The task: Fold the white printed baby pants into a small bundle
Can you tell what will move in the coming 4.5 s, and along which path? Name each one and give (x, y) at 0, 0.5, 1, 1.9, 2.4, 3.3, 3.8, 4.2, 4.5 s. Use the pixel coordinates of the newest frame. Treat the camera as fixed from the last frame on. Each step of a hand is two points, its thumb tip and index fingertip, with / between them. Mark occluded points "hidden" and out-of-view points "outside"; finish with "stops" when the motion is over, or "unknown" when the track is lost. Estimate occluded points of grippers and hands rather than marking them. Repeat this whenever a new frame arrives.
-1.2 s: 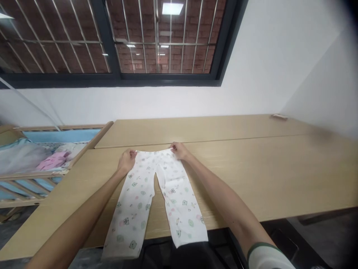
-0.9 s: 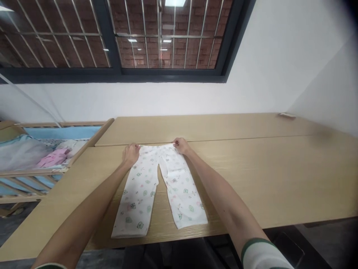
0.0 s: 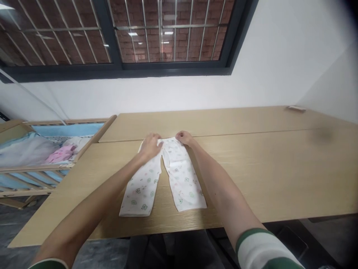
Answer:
white printed baby pants: (163, 170) (163, 170) (160, 168) (142, 178) (137, 178) (138, 174) stops
left hand: (161, 144)/(160, 141) (209, 211)/(201, 208) (191, 198)/(189, 210) (120, 209)/(116, 225) (129, 216)/(129, 211) (152, 225)/(150, 202) (152, 226)/(151, 203) (155, 222)/(156, 201) (137, 220)/(143, 207)
right hand: (177, 137)/(177, 137) (176, 138)/(176, 137) (174, 135)/(177, 132) (147, 138)/(146, 135) (123, 146)/(124, 142) (133, 187)/(123, 180) (142, 149)/(139, 142) (147, 141)/(144, 133) (148, 165)/(143, 162)

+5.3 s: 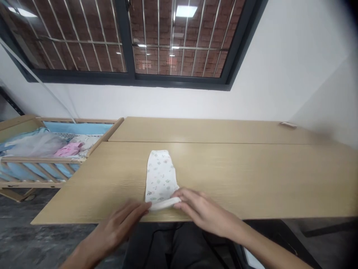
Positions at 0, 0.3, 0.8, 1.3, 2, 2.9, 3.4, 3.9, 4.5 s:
white printed baby pants: (161, 179) (161, 167) (162, 165) (162, 164) (162, 164) (163, 164) (165, 164) (164, 159) (163, 159)
left hand: (136, 214)/(150, 203) (150, 150)/(152, 152) (155, 151)/(155, 149) (166, 193)/(164, 187) (163, 191)/(162, 180) (148, 182)/(152, 180) (151, 170)/(152, 170) (153, 158)/(151, 161) (167, 159)/(164, 150)
right hand: (177, 203)/(169, 199) (168, 150)/(167, 152) (167, 147)/(166, 147) (146, 187)/(135, 181) (151, 157)/(148, 149) (170, 187)/(166, 177) (174, 170)/(170, 170) (171, 154)/(173, 154) (161, 166)/(157, 153)

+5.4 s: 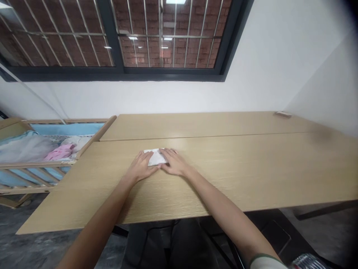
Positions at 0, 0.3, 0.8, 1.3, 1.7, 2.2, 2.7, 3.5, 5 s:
white printed baby pants: (157, 157) (157, 156) (157, 149) (158, 153) (156, 152) (156, 152) (156, 152) (157, 156) outside
left hand: (159, 166)/(155, 153) (154, 164)/(154, 153) (152, 153)/(148, 146) (157, 159)/(152, 155) (173, 174)/(170, 164) (172, 174)/(166, 160) (168, 168)/(165, 159) (153, 157)/(151, 160) unknown
right hand: (160, 163)/(159, 149) (166, 161)/(161, 149) (161, 139)/(164, 132) (159, 142)/(162, 135) (152, 162)/(144, 158) (156, 152)/(152, 146) (160, 143)/(159, 137) (161, 149)/(163, 148) outside/(71, 243)

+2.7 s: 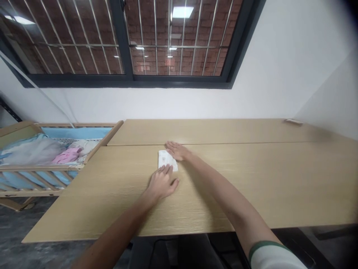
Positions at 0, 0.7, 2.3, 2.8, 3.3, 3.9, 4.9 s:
white printed baby pants: (167, 161) (166, 164) outside outside (160, 229) (168, 182) (168, 177)
left hand: (176, 177)/(173, 166) (161, 165)/(158, 167) unknown
right hand: (167, 149)/(166, 143) (168, 157)/(170, 155) outside/(74, 258) (118, 228)/(98, 229) (200, 142)/(190, 138) (186, 143)/(185, 143) (183, 146)/(183, 146)

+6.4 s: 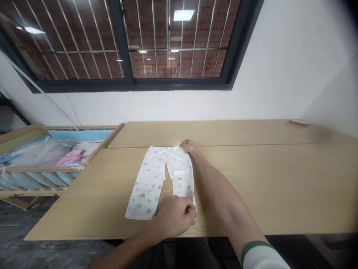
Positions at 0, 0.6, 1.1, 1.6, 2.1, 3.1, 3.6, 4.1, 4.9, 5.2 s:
white printed baby pants: (165, 178) (147, 180) (143, 183) (143, 179) (143, 179) (143, 179) (143, 179) (143, 179) (155, 209) (156, 187)
left hand: (192, 208)/(193, 219) (144, 208)/(146, 223) (129, 212)/(123, 230) (146, 224)/(147, 203) (154, 232)/(154, 215) (155, 228)/(159, 208) (159, 227)/(162, 207) (143, 222)/(148, 213) (134, 252)/(143, 242) (141, 188)/(146, 183)
right hand: (179, 146)/(182, 143) (157, 139)/(159, 136) (150, 148)/(150, 143) (122, 174)/(121, 161) (132, 213)/(122, 203) (149, 155)/(147, 148) (153, 152)/(151, 144) (154, 204)/(150, 200) (178, 253)/(161, 243) (176, 184)/(170, 177)

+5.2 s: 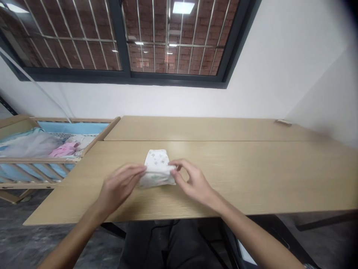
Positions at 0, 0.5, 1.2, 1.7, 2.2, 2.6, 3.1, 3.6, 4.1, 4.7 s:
white printed baby pants: (157, 170) (158, 162) (159, 162) (159, 162) (159, 162) (159, 162) (159, 162) (162, 169) (162, 168) (162, 163)
left hand: (141, 174)/(146, 170) (151, 145)/(153, 144) (163, 183)/(159, 173) (165, 192)/(159, 182) (165, 192)/(160, 176) (164, 192)/(160, 176) (152, 185)/(155, 178) (147, 182)/(149, 182) (152, 172)/(153, 170) (151, 163)/(148, 163)
right hand: (174, 171)/(168, 165) (166, 146)/(164, 144) (149, 161)/(145, 151) (145, 178)/(138, 170) (149, 159)/(146, 151) (152, 152)/(150, 145) (164, 150)/(162, 142) (169, 197)/(166, 182) (171, 168)/(170, 171) (170, 159)/(173, 158)

